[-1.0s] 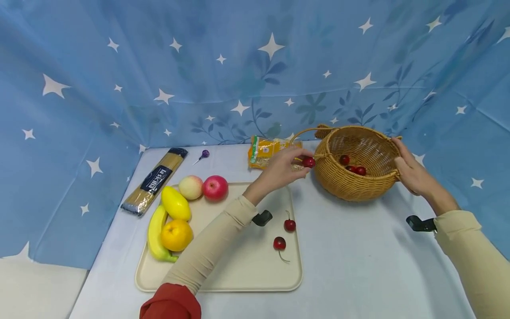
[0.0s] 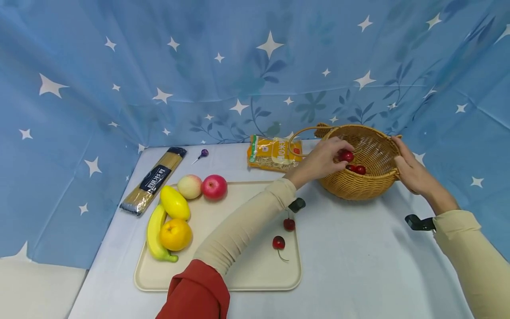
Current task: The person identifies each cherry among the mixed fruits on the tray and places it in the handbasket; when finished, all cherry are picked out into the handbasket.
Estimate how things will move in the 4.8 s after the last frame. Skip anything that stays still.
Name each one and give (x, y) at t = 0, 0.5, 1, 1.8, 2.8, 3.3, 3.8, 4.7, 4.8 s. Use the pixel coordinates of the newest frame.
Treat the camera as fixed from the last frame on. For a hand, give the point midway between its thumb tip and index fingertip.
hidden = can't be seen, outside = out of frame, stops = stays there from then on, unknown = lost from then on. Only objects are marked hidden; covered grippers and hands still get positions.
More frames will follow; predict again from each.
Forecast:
red cherry: (348, 156) (360, 165) (372, 173) stops
left hand: (355, 157) (361, 157) (360, 157) (350, 156) (321, 173) (305, 188) (298, 207) (296, 224) (296, 225)

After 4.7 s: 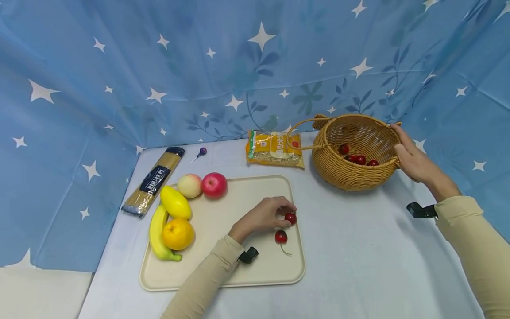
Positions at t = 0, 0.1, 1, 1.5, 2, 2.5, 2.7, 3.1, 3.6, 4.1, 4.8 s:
red cherry: (290, 218) (290, 218) (290, 214) (294, 201) (302, 187) (315, 171) (326, 163) (342, 152) (357, 143) hidden hidden
left hand: (297, 219) (297, 219) (297, 217) (300, 204) (307, 189) (321, 174) (332, 166) (349, 152) (364, 144) (366, 145) (360, 146)

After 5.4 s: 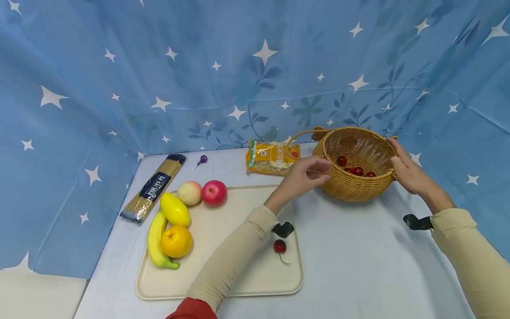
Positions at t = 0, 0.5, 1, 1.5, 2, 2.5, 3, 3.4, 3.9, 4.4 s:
red cherry: (280, 246) (280, 246) (280, 246) (280, 246) (280, 245) (278, 243) (278, 233) (278, 208) (288, 195) (303, 183)
left hand: (335, 173) (323, 194) (301, 210) (293, 231) (286, 247) (284, 246) (282, 235) (282, 211) (293, 196) (308, 185)

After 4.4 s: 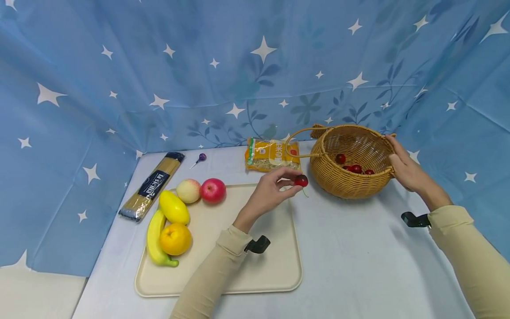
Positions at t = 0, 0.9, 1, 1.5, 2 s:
red cherry: (301, 181) (343, 157) (346, 153) hidden hidden
left hand: (306, 183) (350, 156) (352, 153) (364, 149) (363, 148)

